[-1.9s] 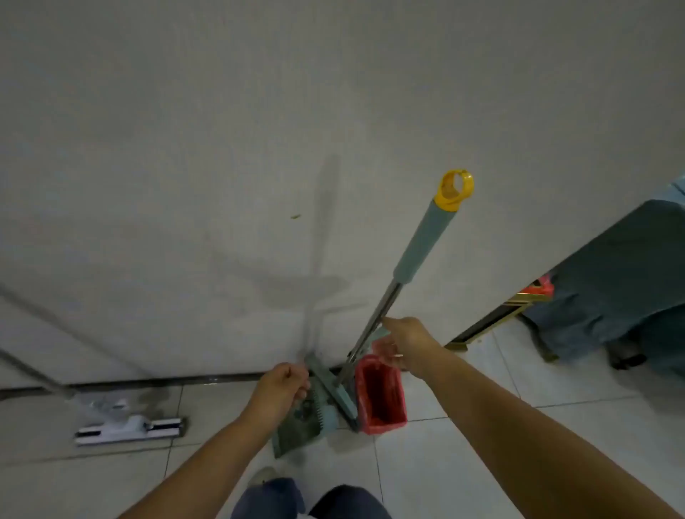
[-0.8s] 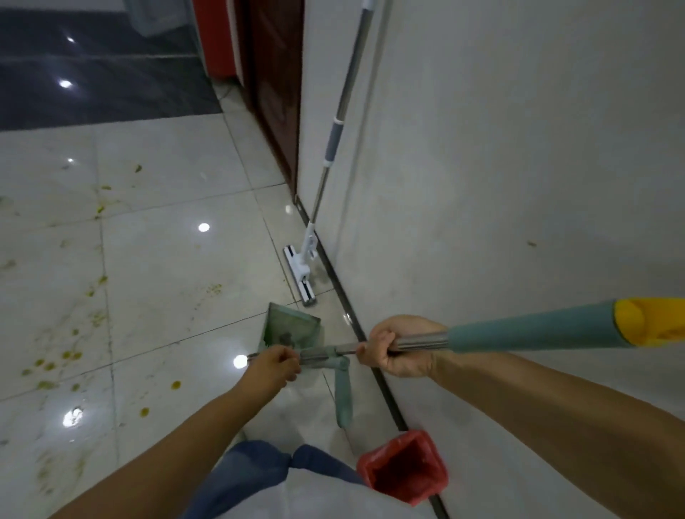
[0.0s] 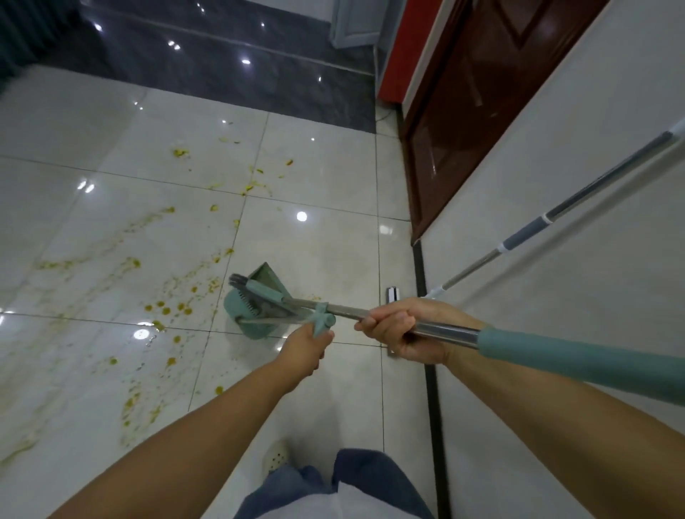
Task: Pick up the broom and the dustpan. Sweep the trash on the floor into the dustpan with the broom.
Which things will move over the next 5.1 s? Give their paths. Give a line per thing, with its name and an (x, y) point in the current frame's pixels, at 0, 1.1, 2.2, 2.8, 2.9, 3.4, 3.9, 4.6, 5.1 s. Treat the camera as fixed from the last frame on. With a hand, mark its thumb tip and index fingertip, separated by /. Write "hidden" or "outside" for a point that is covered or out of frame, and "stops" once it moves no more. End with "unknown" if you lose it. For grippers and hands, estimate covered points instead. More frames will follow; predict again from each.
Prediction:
teal broom with yellow tip: (348, 312) (350, 142) (341, 93) (344, 115) (336, 110) (306, 70) (278, 66) (246, 58) (250, 82)
teal long-handled dustpan: (260, 306) (256, 183) (283, 94) (290, 113) (292, 109) (300, 90) (274, 82) (215, 86) (225, 99)
left hand: (330, 331)/(330, 337) (288, 167)/(292, 180) (282, 94)/(289, 102) (284, 113)/(292, 121) (288, 112)/(295, 117) (303, 94)/(309, 101) (278, 92)/(288, 90) (218, 95)/(233, 97) (234, 107)/(249, 109)
right hand: (365, 317)/(366, 315) (356, 158)/(352, 154) (353, 95)/(358, 93) (349, 111)/(352, 108) (340, 107)/(343, 104) (308, 65)/(311, 63) (280, 61)/(282, 60) (251, 57)/(250, 53) (248, 75)/(249, 72)

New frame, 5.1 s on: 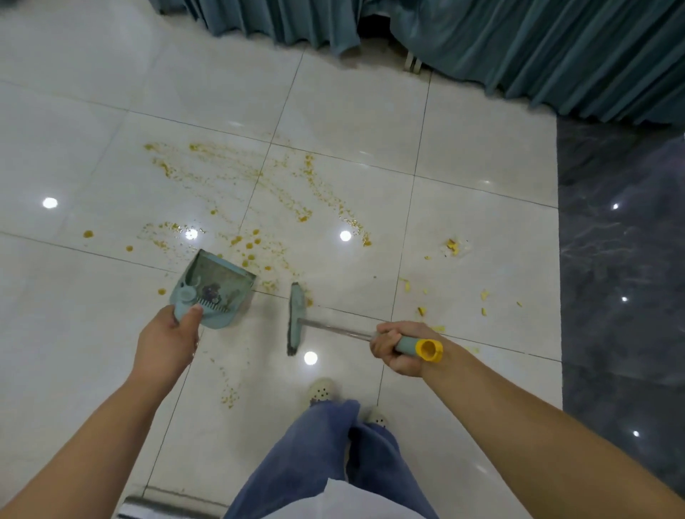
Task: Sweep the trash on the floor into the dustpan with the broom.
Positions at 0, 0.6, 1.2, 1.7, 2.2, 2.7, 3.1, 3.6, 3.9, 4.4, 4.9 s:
teal broom with yellow tip: (348, 334) (366, 322) (410, 314) (491, 318) (517, 263) (574, 284) (577, 239) (549, 299) (536, 346) (604, 341) (596, 357)
teal long-handled dustpan: (216, 289) (233, 300) (296, 290) (393, 278) (462, 258) (495, 264) (491, 263) (498, 264) (494, 277) (510, 278) (519, 280)
yellow trash scraps: (424, 309) (424, 309) (424, 309) (424, 309) (424, 309) (424, 309) (424, 309) (424, 309) (432, 325) (447, 329) (447, 329)
left hand: (196, 303)/(194, 328) (217, 311)/(213, 336) (279, 297)/(274, 314) (374, 282)/(364, 295) (443, 258)/(439, 268) (481, 259)/(476, 269) (470, 253)/(457, 262) (496, 264)/(485, 266) (494, 270)/(481, 271) (507, 269)/(496, 268) (518, 273)/(506, 272)
right hand: (375, 331)/(380, 332) (392, 326)/(397, 326) (429, 324)/(435, 320) (515, 330)/(516, 331) (540, 275)/(532, 272) (605, 300)/(602, 301) (574, 254)/(573, 259) (561, 328)/(550, 327) (552, 387)/(542, 388) (617, 371)/(603, 365) (600, 386)/(587, 385)

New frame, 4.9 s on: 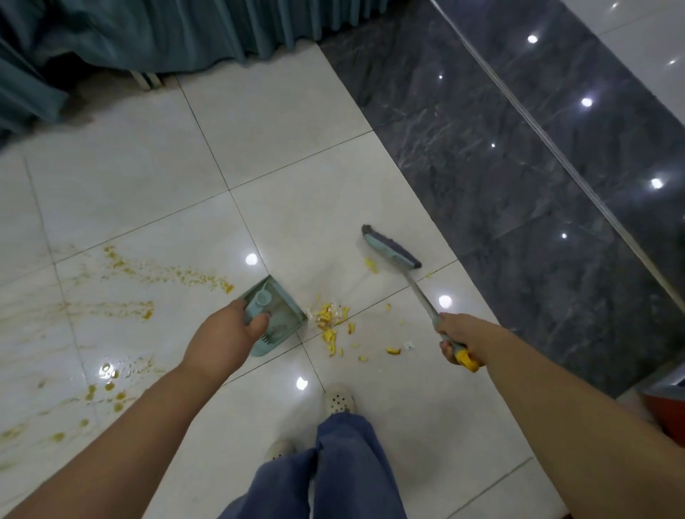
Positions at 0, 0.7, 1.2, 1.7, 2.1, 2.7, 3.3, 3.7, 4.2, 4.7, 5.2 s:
teal broom with yellow tip: (422, 299) (426, 380) (462, 385) (379, 502) outside (286, 492) (319, 403) (359, 397) (359, 406) (369, 511) (383, 464)
teal long-handled dustpan: (272, 315) (253, 351) (271, 348) (210, 446) (160, 508) outside (167, 486) (217, 493) (255, 484) outside outside
yellow trash scraps: (330, 322) (330, 322) (330, 322) (311, 384) (253, 493) (215, 483) (254, 405) (281, 403) (294, 407) outside outside
left hand: (263, 310)/(251, 318) (236, 371)/(220, 382) (255, 373)/(237, 385) (186, 466)/(163, 482) outside outside outside outside (212, 515)/outside outside outside
right hand: (438, 328)/(431, 331) (461, 436)/(459, 411) (467, 420)/(462, 415) outside outside (305, 493)/outside (329, 439)/(328, 448) (387, 434)/(386, 414) (387, 445)/(380, 434) outside (422, 498)/(411, 474)

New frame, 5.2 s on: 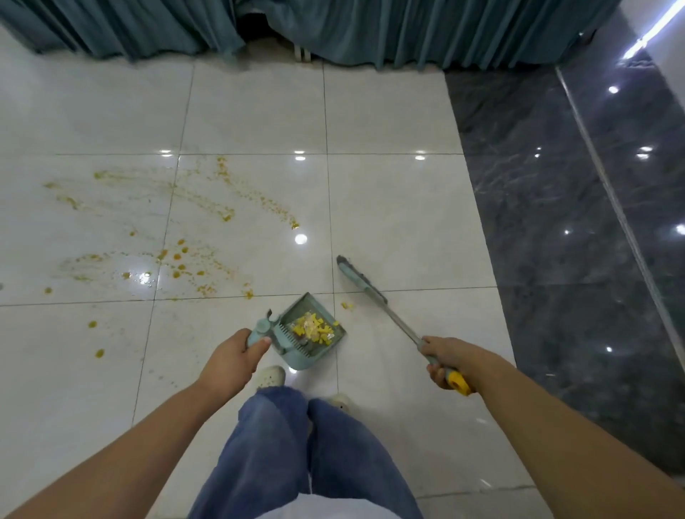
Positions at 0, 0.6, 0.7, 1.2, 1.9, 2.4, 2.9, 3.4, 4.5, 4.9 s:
teal broom with yellow tip: (401, 324) (356, 358) (356, 353) (293, 382) (277, 385) (206, 458) (299, 475) (260, 500) (259, 448) (253, 481)
teal long-handled dustpan: (304, 332) (278, 345) (270, 350) (209, 374) (127, 424) (110, 447) (133, 472) (140, 481) (154, 511) outside
yellow trash scraps: (312, 329) (281, 345) (270, 351) (198, 377) (105, 431) (85, 458) (113, 489) (118, 499) outside outside
left hand: (267, 336)/(257, 354) (234, 347)/(227, 363) (222, 353)/(215, 372) (168, 383)/(158, 401) (81, 424)/(75, 452) (76, 442)/(76, 465) (80, 462)/(62, 486) (83, 492)/(65, 516) outside outside
right hand: (423, 351)/(418, 344) (398, 388)/(389, 386) (387, 379)/(387, 390) (311, 408)/(310, 409) (291, 414)/(292, 405) (239, 488)/(229, 485) outside/(307, 514) outside (281, 473)/(289, 469) (291, 495)/(288, 473)

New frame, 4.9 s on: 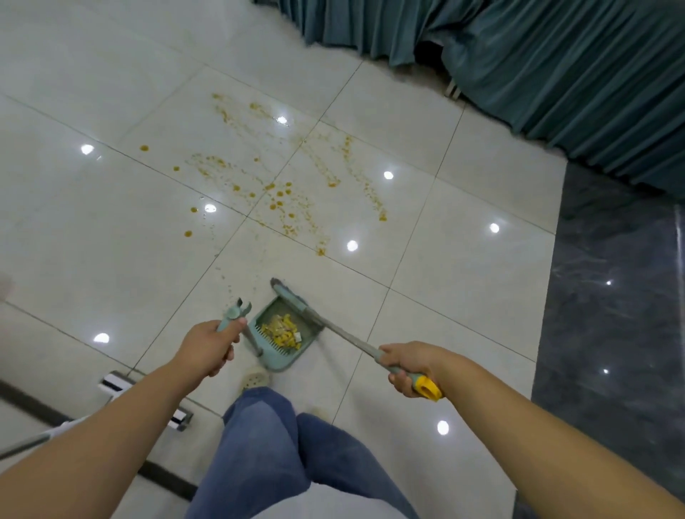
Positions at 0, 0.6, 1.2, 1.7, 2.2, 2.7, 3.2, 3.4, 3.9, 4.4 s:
teal broom with yellow tip: (354, 341) (270, 244) (152, 137) (63, 44) outside outside outside outside outside outside
teal long-handled dustpan: (280, 333) (174, 277) (27, 163) outside outside outside outside outside outside outside
yellow trash scraps: (281, 332) (175, 276) (27, 162) outside outside outside outside outside outside outside
left hand: (243, 316)/(238, 342) (97, 287)/(104, 310) outside/(8, 193) outside outside outside outside outside outside outside
right hand: (384, 361)/(379, 351) (294, 262)/(299, 265) (181, 146)/(187, 146) (97, 49)/(101, 41) outside outside outside outside outside outside

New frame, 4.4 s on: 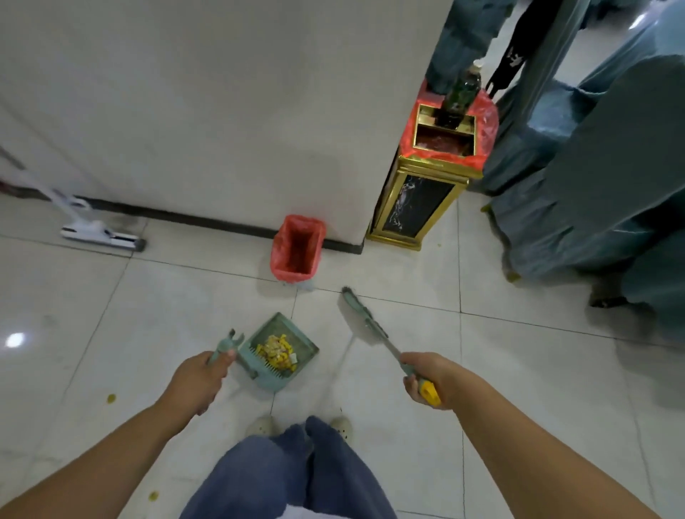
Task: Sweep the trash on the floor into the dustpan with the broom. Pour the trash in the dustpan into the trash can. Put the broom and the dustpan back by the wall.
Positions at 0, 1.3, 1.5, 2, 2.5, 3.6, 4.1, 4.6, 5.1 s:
teal broom with yellow tip: (394, 351) (334, 445) (330, 455) (335, 466) (333, 464) (333, 448) (314, 445) (224, 435) (138, 376)
teal long-handled dustpan: (275, 352) (104, 387) (102, 374) (188, 325) (212, 300) (222, 279) (191, 302) (1, 406) (63, 443)
yellow trash scraps: (277, 352) (106, 385) (106, 374) (202, 338) (214, 315) hidden hidden hidden hidden
left hand: (233, 344)/(226, 376) (32, 379)/(25, 421) (85, 385)/(53, 423) (196, 420)/(181, 397) (203, 430)/(198, 394) (161, 443)/(162, 413) (153, 448)/(151, 411) (1, 441)/outside (26, 429)/(52, 442)
right hand: (398, 362)/(403, 377) (353, 480)/(350, 489) (351, 491)/(348, 499) (357, 508)/(353, 516) (358, 511)/(354, 518) (357, 480)/(353, 488) (339, 474)/(336, 482) (257, 443)/(252, 451) (169, 376)/(169, 377)

